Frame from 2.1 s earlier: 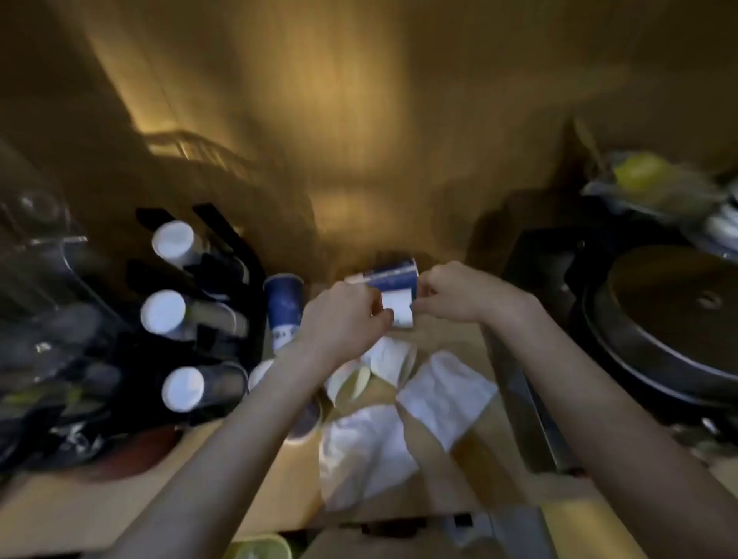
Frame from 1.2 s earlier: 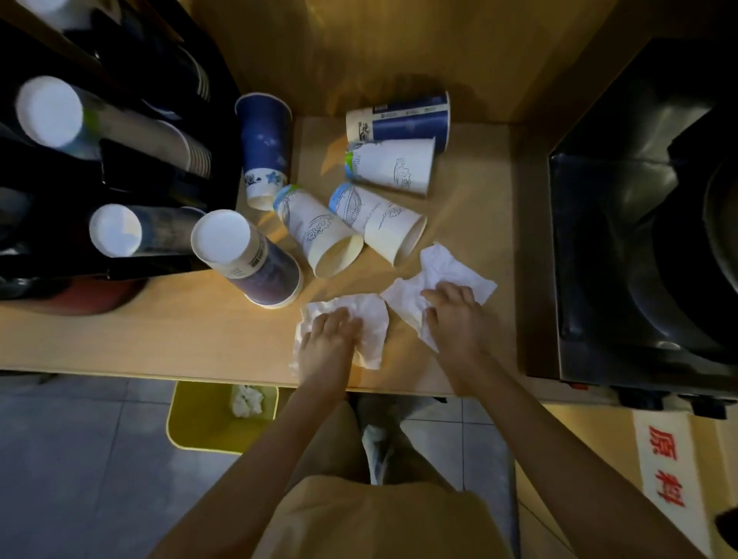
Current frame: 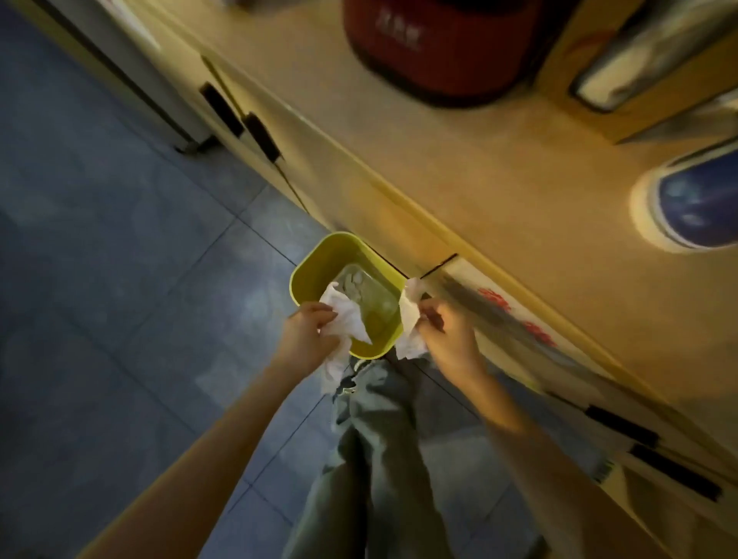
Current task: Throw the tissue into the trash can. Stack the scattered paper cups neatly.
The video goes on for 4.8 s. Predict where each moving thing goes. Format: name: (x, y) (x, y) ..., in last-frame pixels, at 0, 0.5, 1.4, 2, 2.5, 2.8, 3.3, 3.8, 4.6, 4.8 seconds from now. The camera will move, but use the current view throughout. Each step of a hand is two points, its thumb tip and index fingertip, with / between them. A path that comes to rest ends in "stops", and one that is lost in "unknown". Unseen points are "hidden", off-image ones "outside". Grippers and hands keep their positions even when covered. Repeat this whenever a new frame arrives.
white tissue: (411, 319) (376, 305) hidden hidden hidden hidden hidden hidden hidden hidden
left hand: (332, 336)/(332, 315) (352, 310)/(358, 311) (389, 280)/(384, 290) outside outside outside outside outside outside outside
right hand: (417, 321)/(409, 313) (388, 308)/(383, 303) (411, 272)/(410, 281) outside outside outside unknown

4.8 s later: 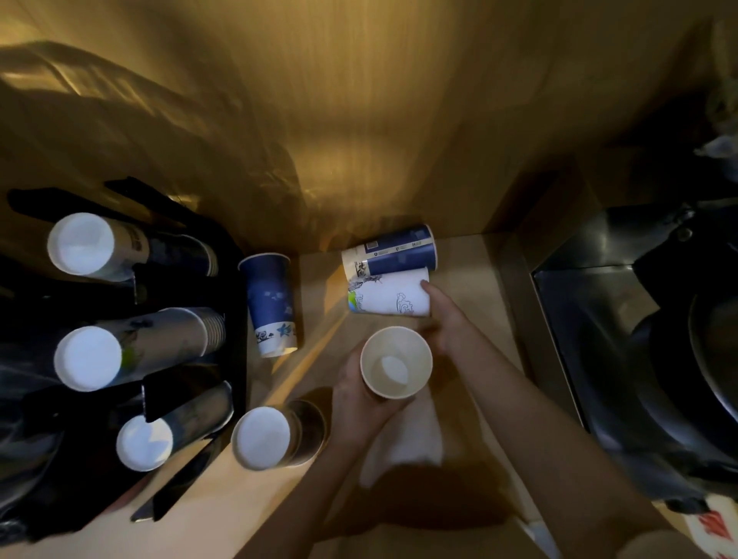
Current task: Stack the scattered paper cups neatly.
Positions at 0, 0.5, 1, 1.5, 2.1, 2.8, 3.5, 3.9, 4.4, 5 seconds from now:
white paper cup with blue-green base: (393, 371) (393, 372) (390, 379) (402, 376) (520, 381) hidden hidden hidden hidden hidden
white paper cup with green base: (390, 293) (410, 299) (414, 342) (404, 360) (524, 368) stops
tall blue paper cup: (391, 252) (391, 252) (391, 252) (391, 252) (391, 252) (383, 362) (393, 344) (396, 342) (442, 259) (516, 290)
tall blue paper cup: (270, 303) (270, 303) (270, 303) (270, 303) (270, 303) (270, 303) (268, 299) (276, 300) (359, 288) (421, 370)
left hand: (419, 395)/(380, 340) (422, 397)/(383, 345) (421, 402)/(380, 345) (426, 396)/(385, 342) (537, 415)/(506, 335) (411, 329)/(401, 324) (294, 308)/(260, 308) (304, 324)/(271, 318) (379, 357)/(351, 299) (428, 412)/(396, 358)
right hand: (411, 281)/(401, 302) (431, 282)/(435, 306) (411, 375)/(450, 300) (408, 402)/(433, 344) (562, 391)/(555, 358) (421, 366)/(414, 387) (387, 337)/(380, 352) (389, 326)/(399, 338) (412, 296)/(463, 255) (485, 373)/(575, 292)

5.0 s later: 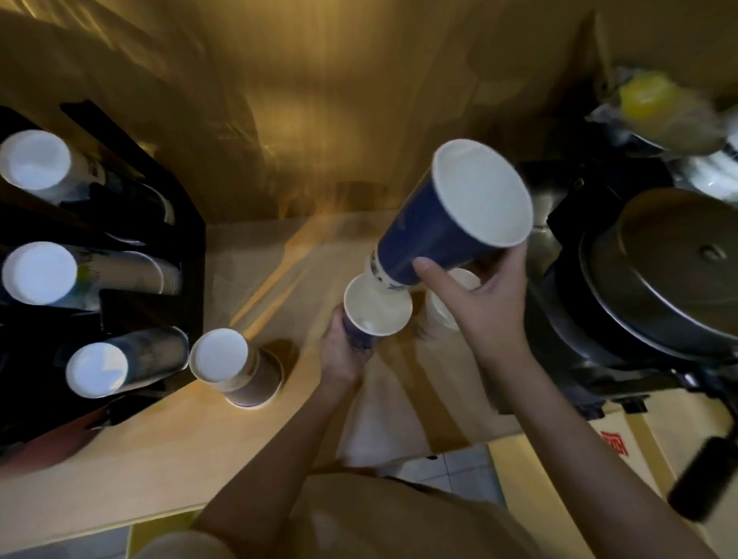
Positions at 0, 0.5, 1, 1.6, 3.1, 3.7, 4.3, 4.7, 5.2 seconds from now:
tall blue paper cup: (447, 217) (380, 292) (367, 308) (377, 303) stops
tall blue paper cup: (374, 313) (356, 332) (353, 338) (364, 331) (372, 326) (372, 326) (372, 326) (372, 326) hidden
tall purple-blue paper cup: (236, 368) (236, 368) (236, 368) (236, 368) (269, 283) (264, 298) (285, 355) (319, 378) (391, 372)
white printed paper cup: hidden hidden hidden hidden hidden hidden (282, 283) (382, 248) (523, 272)
left hand: (379, 348)/(350, 302) (369, 351)/(341, 311) (374, 351)/(345, 314) (380, 349)/(342, 302) (206, 312)/(184, 276) (179, 268)/(172, 217) (344, 313)/(280, 241) (375, 327)/(340, 268) (416, 301)/(394, 270)
right hand: (417, 264)/(488, 203) (359, 334)/(408, 266) (360, 346)/(391, 285) (379, 341)/(405, 273) (303, 260)/(323, 211) (333, 356)/(317, 297) (279, 298)/(310, 207) (400, 208)/(428, 166) (501, 256)/(561, 214)

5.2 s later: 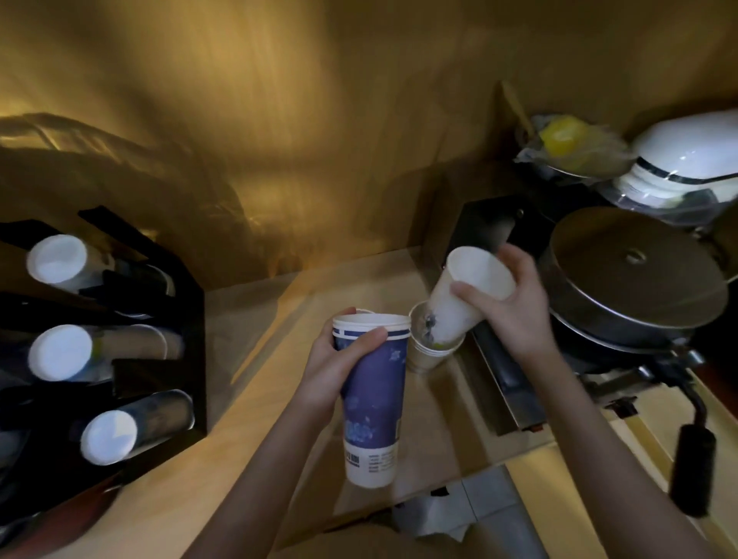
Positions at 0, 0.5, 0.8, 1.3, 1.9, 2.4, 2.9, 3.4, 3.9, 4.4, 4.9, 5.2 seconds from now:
tall purple-blue paper cup: (372, 400) (382, 408) (387, 412) (387, 418) (386, 416) (380, 411) (383, 418) (383, 418) (377, 419) (356, 404) (306, 410) (278, 399)
white printed paper cup: (465, 295) (438, 324) (454, 325) (454, 325) (454, 325) (454, 325) (454, 325) (454, 325) hidden hidden hidden hidden
white paper cup with ink drawing: hidden hidden (403, 336) (407, 342) (410, 337) (406, 329) (409, 328) (498, 252) (439, 322) (436, 327) stops
tall blue paper cup with white stripe: hidden hidden hidden hidden hidden hidden hidden (390, 338) (381, 342) (373, 325) (374, 277) (379, 290)
left hand: (384, 333)/(366, 309) (405, 353)/(379, 320) (428, 367)/(395, 323) (428, 376)/(405, 331) (432, 369)/(393, 308) (430, 361)/(400, 304) (410, 365)/(406, 323) (395, 364)/(388, 314) (396, 366)/(374, 319) (406, 361)/(361, 290) (340, 359)/(298, 306) (297, 341)/(254, 309)
right hand: (453, 285)/(500, 242) (419, 322)/(454, 289) (387, 343)/(392, 307) (386, 352)/(398, 305) (397, 341)/(398, 309) (393, 331)/(396, 300) (409, 326)/(392, 292) (509, 231)/(542, 198) (415, 332)/(448, 290) (368, 329)/(370, 291) (414, 231)/(420, 196) (367, 279)/(399, 221)

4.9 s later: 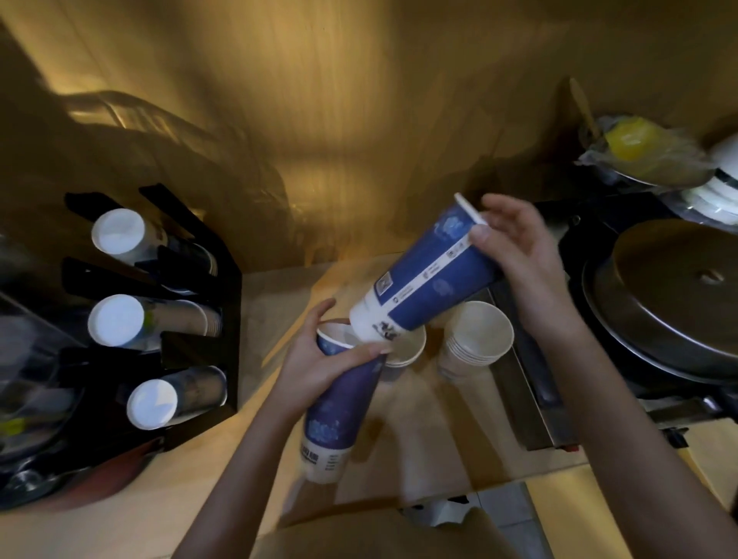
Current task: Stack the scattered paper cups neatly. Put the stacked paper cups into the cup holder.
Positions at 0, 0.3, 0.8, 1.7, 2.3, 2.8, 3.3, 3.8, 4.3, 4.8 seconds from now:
tall blue paper cup: (398, 362) (398, 362) (398, 362) hidden hidden (195, 161) outside (86, 213) (120, 228) (132, 250)
tall purple-blue paper cup: (340, 401) (312, 388) (325, 374) (393, 326) (346, 306) (194, 232) hidden hidden hidden hidden
tall blue paper cup with white stripe: (424, 274) (425, 289) (410, 302) hidden hidden hidden hidden hidden hidden hidden
left hand: (381, 355)/(339, 297) (336, 332)/(295, 296) (347, 313)/(299, 275) (421, 350)/(377, 289) (369, 337)/(321, 273) (244, 264)/(141, 199) outside (95, 206)/(15, 154) (136, 224)/(85, 196) (140, 199)/(79, 160)
right hand: (476, 231)/(479, 195) (416, 276)/(451, 219) (391, 300)/(423, 245) (372, 368)/(409, 299) (363, 343)/(368, 347) (214, 187)/(182, 213) (61, 246)/(65, 147) (95, 268)/(114, 211) (122, 263)/(138, 205) (185, 230)/(193, 234)

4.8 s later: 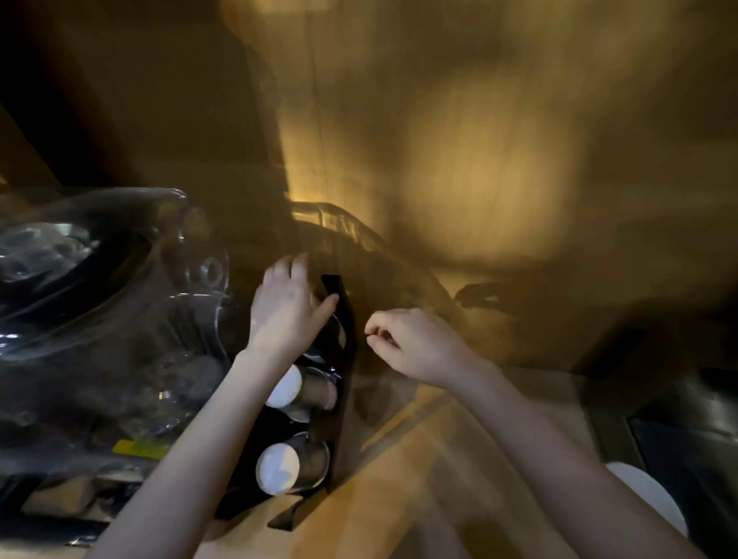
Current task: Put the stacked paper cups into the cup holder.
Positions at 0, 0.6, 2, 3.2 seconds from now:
white paper cup with blue-green base: hidden hidden (458, 417) (243, 476)
white paper cup with ink drawing: (648, 498) (648, 498) (405, 453) hidden
left hand: (335, 293)/(302, 256) (598, 488)/(589, 437) (459, 503)/(367, 414) (241, 511)/(215, 474)
right hand: (367, 330)/(366, 331) (713, 547)/(721, 524) (462, 415)/(385, 440) (249, 519)/(283, 437)

